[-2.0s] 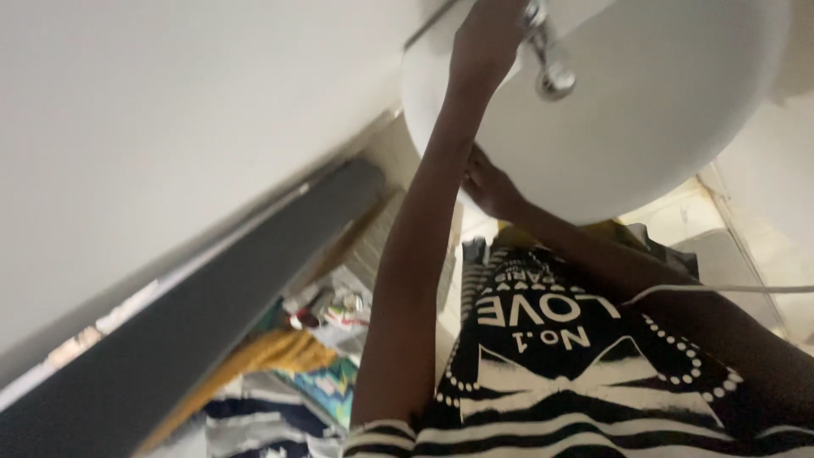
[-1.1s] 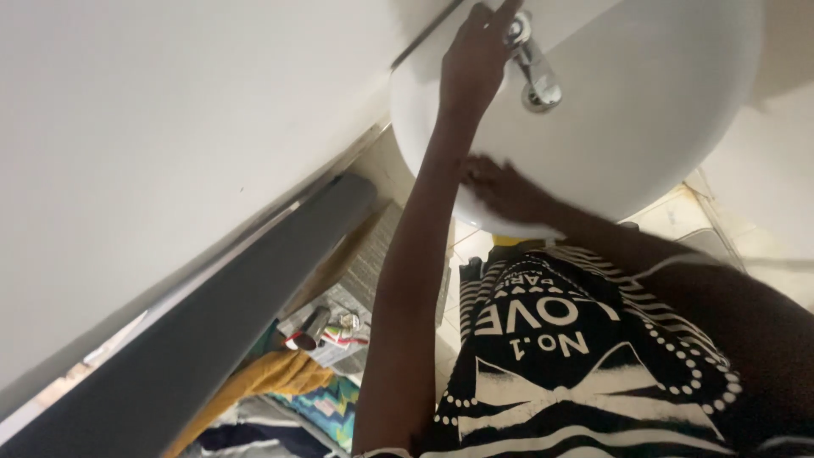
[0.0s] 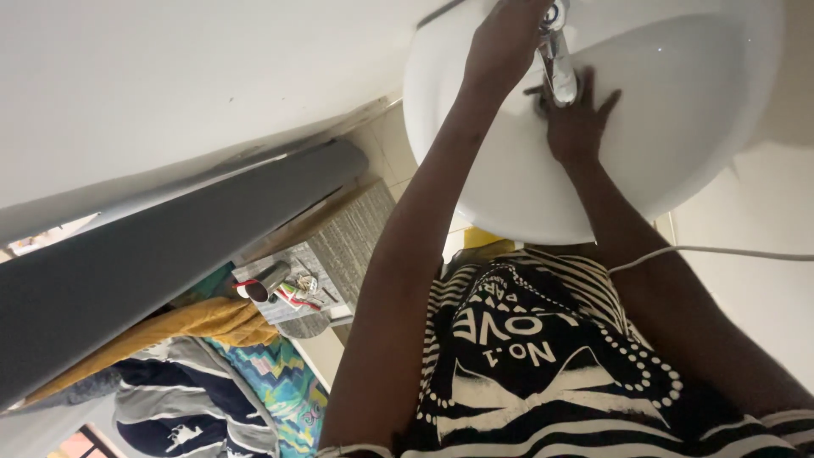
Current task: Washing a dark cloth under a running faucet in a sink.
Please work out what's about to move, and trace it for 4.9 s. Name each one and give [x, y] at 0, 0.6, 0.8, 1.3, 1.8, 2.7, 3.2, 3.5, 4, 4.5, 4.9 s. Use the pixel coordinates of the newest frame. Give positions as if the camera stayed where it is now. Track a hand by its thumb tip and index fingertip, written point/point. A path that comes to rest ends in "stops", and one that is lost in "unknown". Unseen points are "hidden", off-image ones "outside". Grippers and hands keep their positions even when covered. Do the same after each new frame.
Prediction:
dark camouflage cloth: [549, 97] [590, 64] [618, 82] [549, 155] [486, 221] [449, 159] [448, 101] [481, 69] [435, 147] [538, 100] [692, 36]
chrome faucet knob: [552, 15] [557, 10] [563, 20] [545, 57] stops
left hand: [542, 31]/outside [544, 28]/outside [553, 40]/outside [486, 171]/[489, 152] [411, 205]/[429, 181] [424, 204]/[419, 180] [431, 200]/[425, 180] [437, 202]/[425, 181] [435, 201]/[425, 179] [438, 200]/[418, 180] [436, 198]/[419, 174]
right hand: [538, 104]/[542, 82] [577, 103]/[571, 84] [612, 112]/[619, 90] [493, 209]/[485, 186] [500, 241]/[479, 221] [448, 166]/[470, 133] [454, 126]/[443, 100] [476, 88]/[474, 62] [449, 163]/[429, 150] [543, 105]/[540, 88] [705, 38]/[703, 18]

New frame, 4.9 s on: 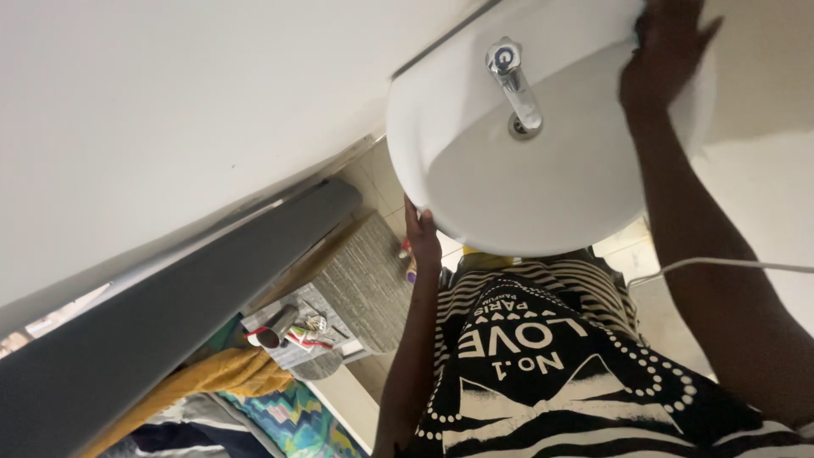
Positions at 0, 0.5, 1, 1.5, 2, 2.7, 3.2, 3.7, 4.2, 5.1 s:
dark camouflage cloth: [644, 25] [660, 20] [664, 206] [537, 146] [527, 155] [533, 149] [537, 167] [549, 169] stops
chrome faucet knob: [505, 57] [505, 57] [505, 57] [497, 76] [503, 83] [509, 81] stops
left hand: [426, 210]/[407, 189] [433, 208]/[407, 192] [455, 180]/[421, 162] [493, 90]/[520, 63] [524, 90]/[505, 48] [497, 96]/[501, 90] [539, 205]/[508, 168] [560, 193]/[562, 173] [554, 181]/[552, 170] [552, 168]/[544, 149]
right hand: [655, 25]/[650, 8] [669, 28]/[669, 18] [667, 183]/[680, 190] [555, 120]/[534, 120] [536, 132]/[523, 133] [545, 131]/[531, 127] [550, 148]/[534, 152] [542, 174]/[531, 155] [515, 147]/[521, 148] [572, 135]/[560, 139]

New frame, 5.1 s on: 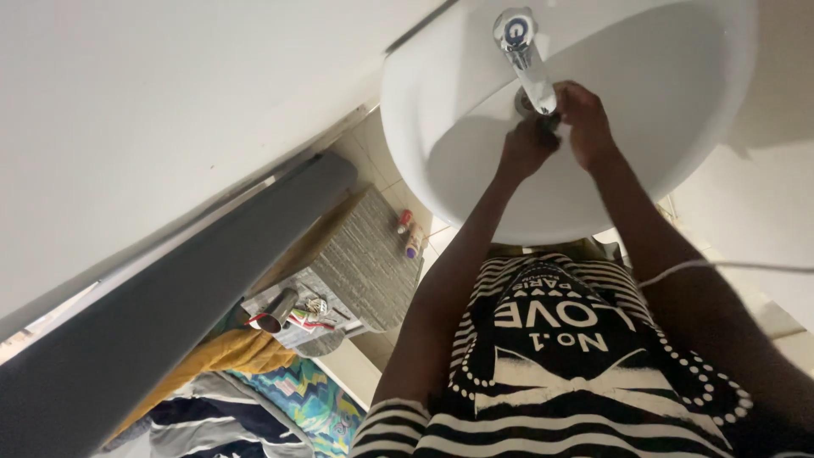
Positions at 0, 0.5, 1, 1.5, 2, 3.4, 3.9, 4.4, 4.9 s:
dark camouflage cloth: [547, 123] [563, 170] [558, 137] [554, 111] [562, 134] [541, 202] [581, 186] [558, 160] [542, 154]
left hand: [548, 129]/[540, 108] [578, 199]/[594, 191] [565, 161]/[556, 151] [557, 118]/[553, 109] [560, 158]/[547, 137] [433, 192]/[437, 187] [514, 199]/[508, 179] [474, 187]/[472, 176] [450, 183]/[449, 176]
right hand: [570, 90]/[558, 95] [546, 187]/[538, 190] [544, 117]/[542, 131] [586, 70]/[575, 78] [577, 106]/[578, 84] [612, 197]/[616, 189] [612, 169]/[627, 151] [618, 133]/[635, 128] [603, 133]/[605, 111]

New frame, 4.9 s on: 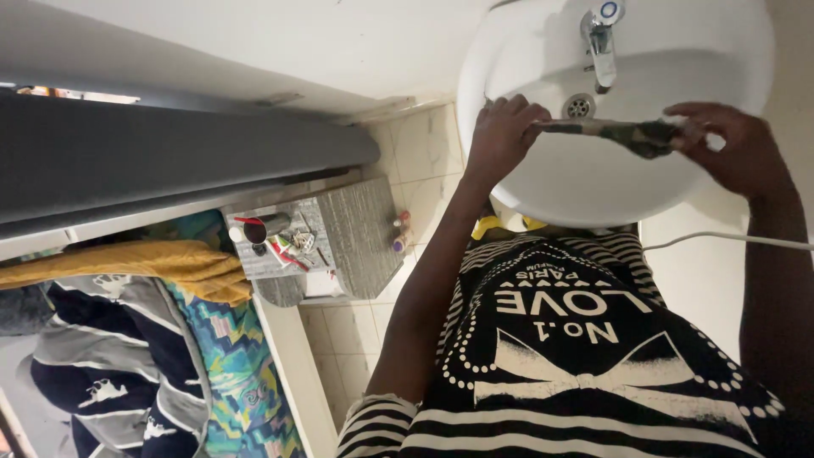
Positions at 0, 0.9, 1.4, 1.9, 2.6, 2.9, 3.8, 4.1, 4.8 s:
dark camouflage cloth: [623, 135] [503, 139] [583, 114] [548, 171] [454, 64] [476, 114] [525, 220] [666, 191] [602, 148]
left hand: [537, 130]/[542, 120] [460, 180]/[449, 166] [484, 187]/[468, 162] [462, 193]/[459, 167] [413, 195]/[426, 185] [414, 208]/[419, 196] [414, 183]/[428, 179] [419, 186]/[430, 182] [459, 166]/[461, 163]
right hand: [672, 140]/[678, 123] [514, 162]/[512, 122] [561, 140]/[574, 110] [520, 195]/[528, 171] [460, 49]/[463, 16] unknown

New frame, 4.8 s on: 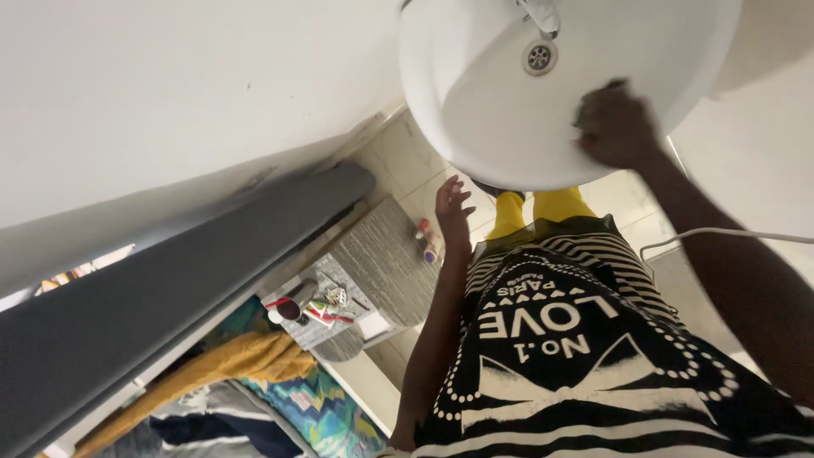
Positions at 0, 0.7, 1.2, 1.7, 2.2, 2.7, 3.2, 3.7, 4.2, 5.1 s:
dark camouflage cloth: [598, 104] [551, 63] [519, 35] outside outside outside [554, 39] [489, 76] outside [569, 43]
left hand: [456, 187]/[457, 178] [454, 179]/[454, 173] [455, 175]/[458, 169] [446, 181]/[453, 173] [456, 180]/[458, 175] [455, 175]/[455, 171] [444, 178]/[434, 173] [496, 78]/[485, 61] outside [527, 72]/[547, 67]
right hand: [577, 141]/[583, 126] outside [534, 55]/[510, 35] outside outside outside [552, 45]/outside [536, 95]/[538, 35] [588, 81]/[587, 35] [565, 63]/[569, 21]

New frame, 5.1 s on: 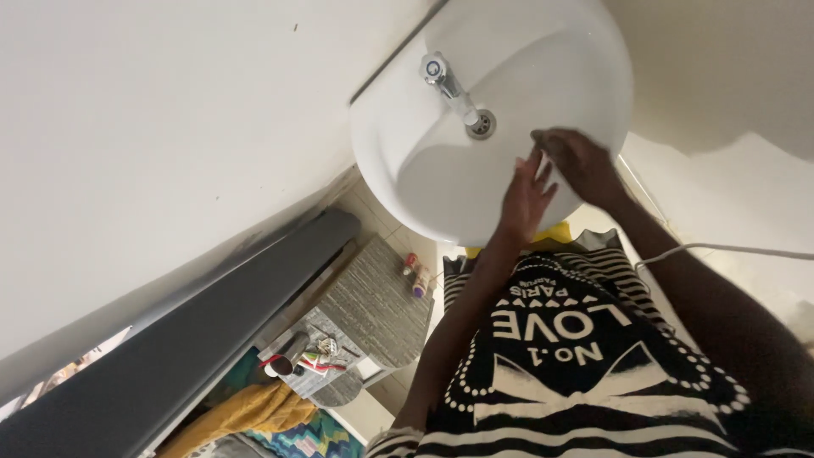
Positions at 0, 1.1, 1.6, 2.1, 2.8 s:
dark camouflage cloth: [549, 144] [473, 229] [526, 140] [560, 100] [523, 204]
left hand: [517, 162]/[533, 153] [430, 249]/[445, 234] [419, 271]/[432, 256] [421, 279]/[433, 262] [496, 239]/[475, 210]
right hand: [549, 160]/[546, 127] [491, 226]/[480, 218] [532, 170]/[520, 138] [548, 104]/[540, 98] [530, 201]/[529, 191]

